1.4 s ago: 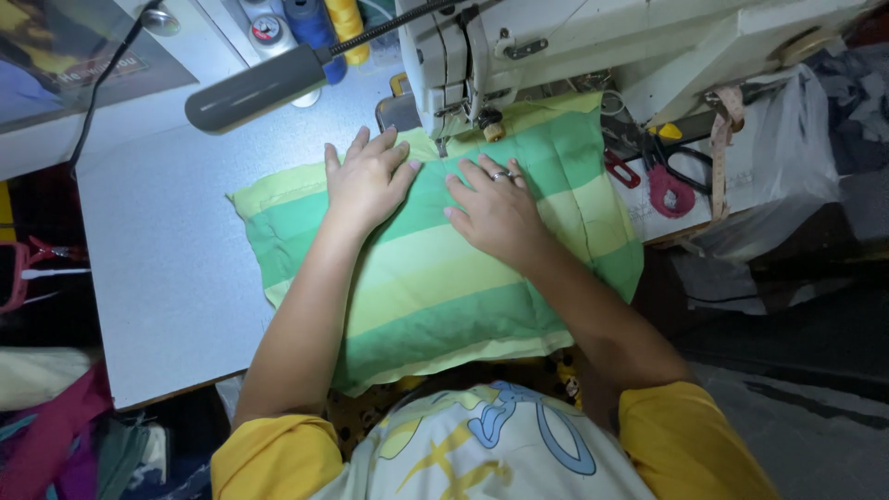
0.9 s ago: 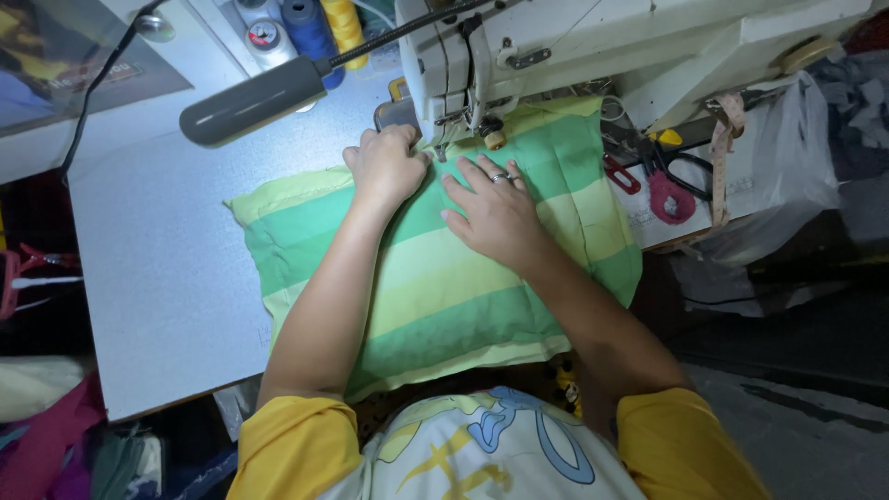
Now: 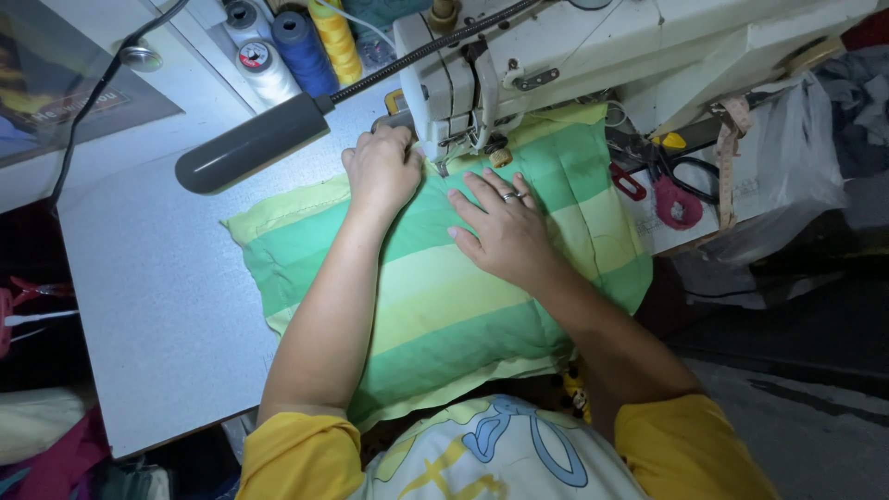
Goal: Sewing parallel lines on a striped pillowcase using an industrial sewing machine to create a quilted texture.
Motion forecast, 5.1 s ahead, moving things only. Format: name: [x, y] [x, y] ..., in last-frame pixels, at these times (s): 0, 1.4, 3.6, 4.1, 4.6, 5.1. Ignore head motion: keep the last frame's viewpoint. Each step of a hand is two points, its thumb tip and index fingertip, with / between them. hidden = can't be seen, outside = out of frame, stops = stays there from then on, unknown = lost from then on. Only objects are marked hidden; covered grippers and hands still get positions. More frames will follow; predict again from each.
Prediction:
left hand: [417, 153]/[409, 152] [462, 246]/[446, 199] [461, 242]/[448, 192] [463, 246]/[434, 189] [448, 260]/[417, 201] [448, 266]/[424, 207]
right hand: [454, 230]/[453, 196] [543, 347]/[512, 332] [813, 100]/[804, 69] [617, 250]/[620, 249] [647, 294]/[666, 259] [524, 346]/[471, 343]

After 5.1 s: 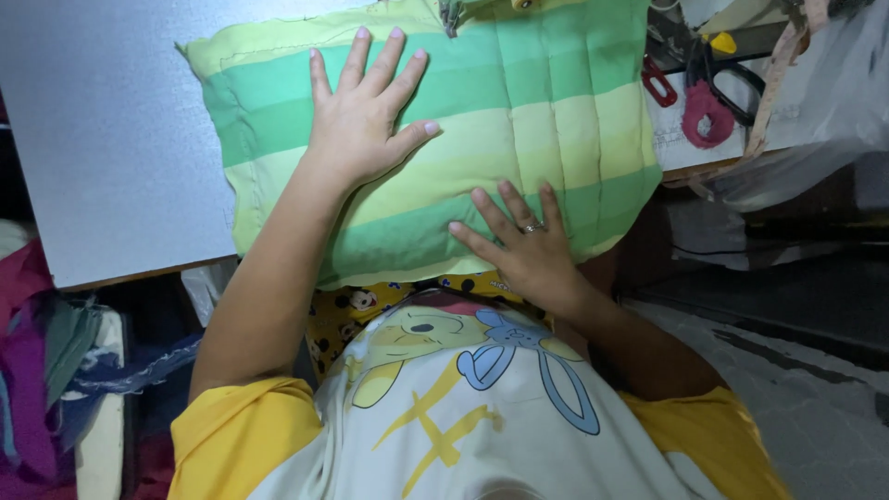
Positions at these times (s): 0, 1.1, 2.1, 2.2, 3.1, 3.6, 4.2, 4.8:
green and yellow striped pillowcase: [433, 142] [434, 144] [439, 154] [438, 154] [441, 131] [439, 119] [429, 99] [430, 85]
left hand: [439, 126]/[423, 54] [406, 19]/outside outside outside outside unknown
right hand: [507, 242]/[452, 225] [484, 241]/[483, 248] [498, 268]/[507, 250] [498, 268]/[503, 251] [511, 234]/[512, 218] [504, 230]/[496, 230] [509, 249]/[513, 238] [544, 196]/[513, 170]

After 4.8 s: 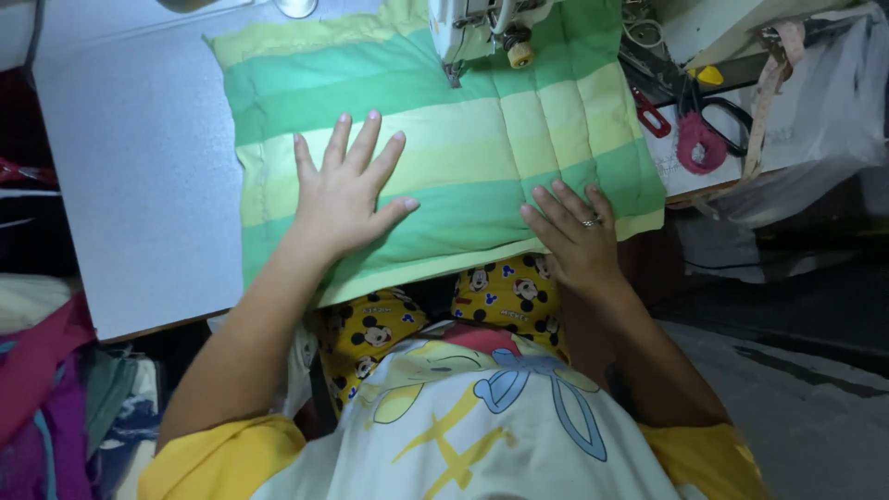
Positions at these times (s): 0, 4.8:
green and yellow striped pillowcase: [438, 139] [437, 157]
left hand: [415, 200]/[402, 139] [284, 350]/[251, 305]
right hand: [551, 232]/[520, 210] [492, 261]/[469, 252]

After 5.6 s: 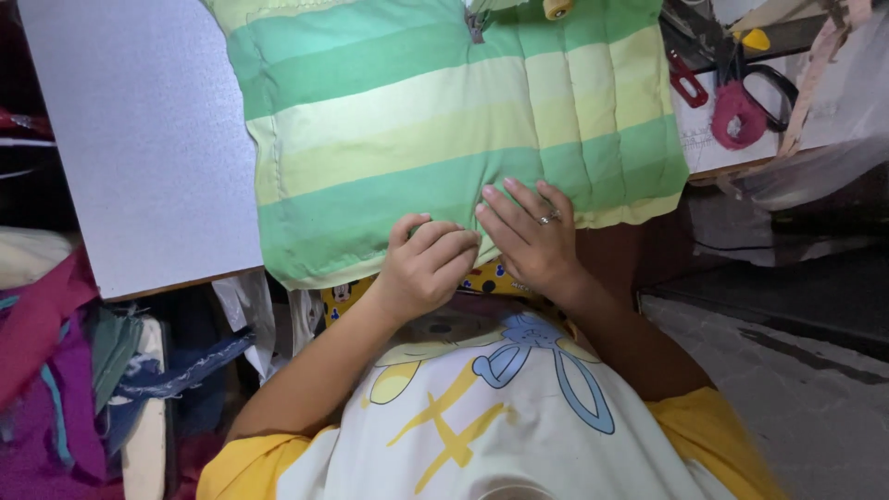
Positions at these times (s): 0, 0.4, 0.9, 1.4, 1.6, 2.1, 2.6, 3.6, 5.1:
green and yellow striped pillowcase: [458, 114] [450, 108] [452, 112] [445, 105] [448, 93] [446, 63] [444, 40] [441, 43] [454, 52]
left hand: [476, 251]/[473, 253] outside outside outside outside outside outside [478, 168]/[464, 164] [469, 110]/[475, 68]
right hand: [496, 232]/[477, 213] [517, 227]/[484, 211] [494, 213]/[486, 217] [509, 222]/[484, 211] [515, 214]/[486, 201] [498, 182]/[480, 169] [508, 167]/[477, 151] [522, 160]/[492, 137] [530, 174]/[494, 143]

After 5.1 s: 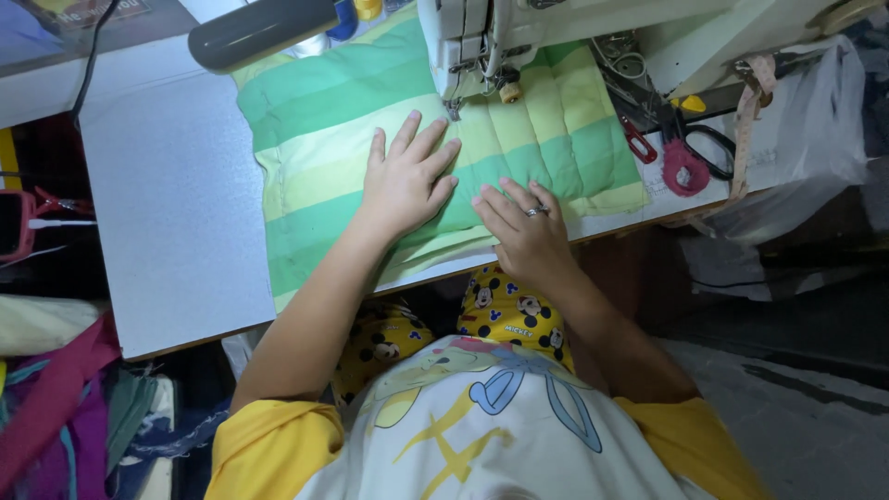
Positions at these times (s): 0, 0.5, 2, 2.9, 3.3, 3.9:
green and yellow striped pillowcase: [438, 133] [436, 127] [428, 120] [420, 104] [418, 87] [411, 78]
left hand: [453, 178]/[456, 144] [452, 173]/[451, 139] [429, 49]/[434, 38] [421, 11]/outside [415, 11]/outside [448, 141]/[432, 83]
right hand: [510, 229]/[476, 204] [502, 217]/[473, 192] [487, 211]/[475, 207] [478, 178]/[478, 189] [466, 159]/[470, 170] [482, 153]/[485, 122]

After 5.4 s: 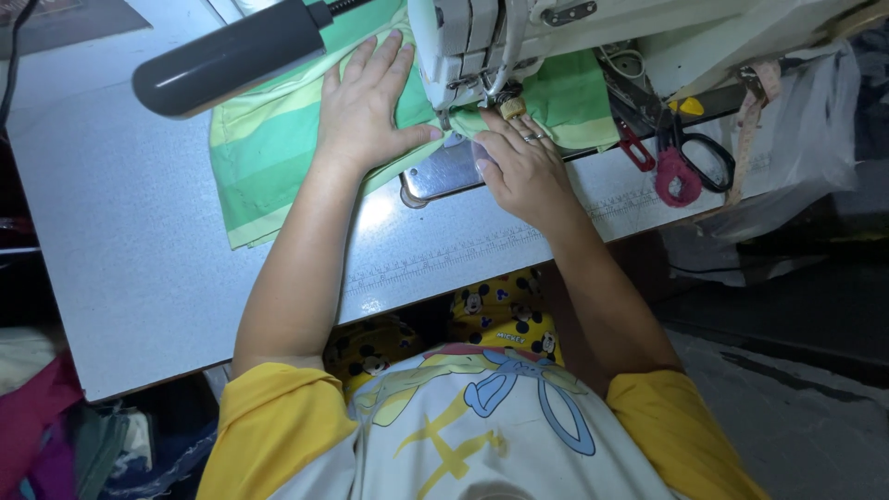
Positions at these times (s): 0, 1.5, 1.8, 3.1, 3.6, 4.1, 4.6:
green and yellow striped pillowcase: [406, 72] [392, 68] [399, 67] [395, 63] [399, 55] [399, 55] [403, 76]
left hand: [440, 135]/[410, 46] [423, 127]/[401, 63] [429, 152]/[416, 121] [418, 120]/[418, 132] [415, 131]/[417, 138] [425, 134]/[423, 137] [427, 152]/[424, 152]
right hand: [485, 159]/[478, 143] [497, 149]/[498, 136] [511, 145]/[505, 140] unknown

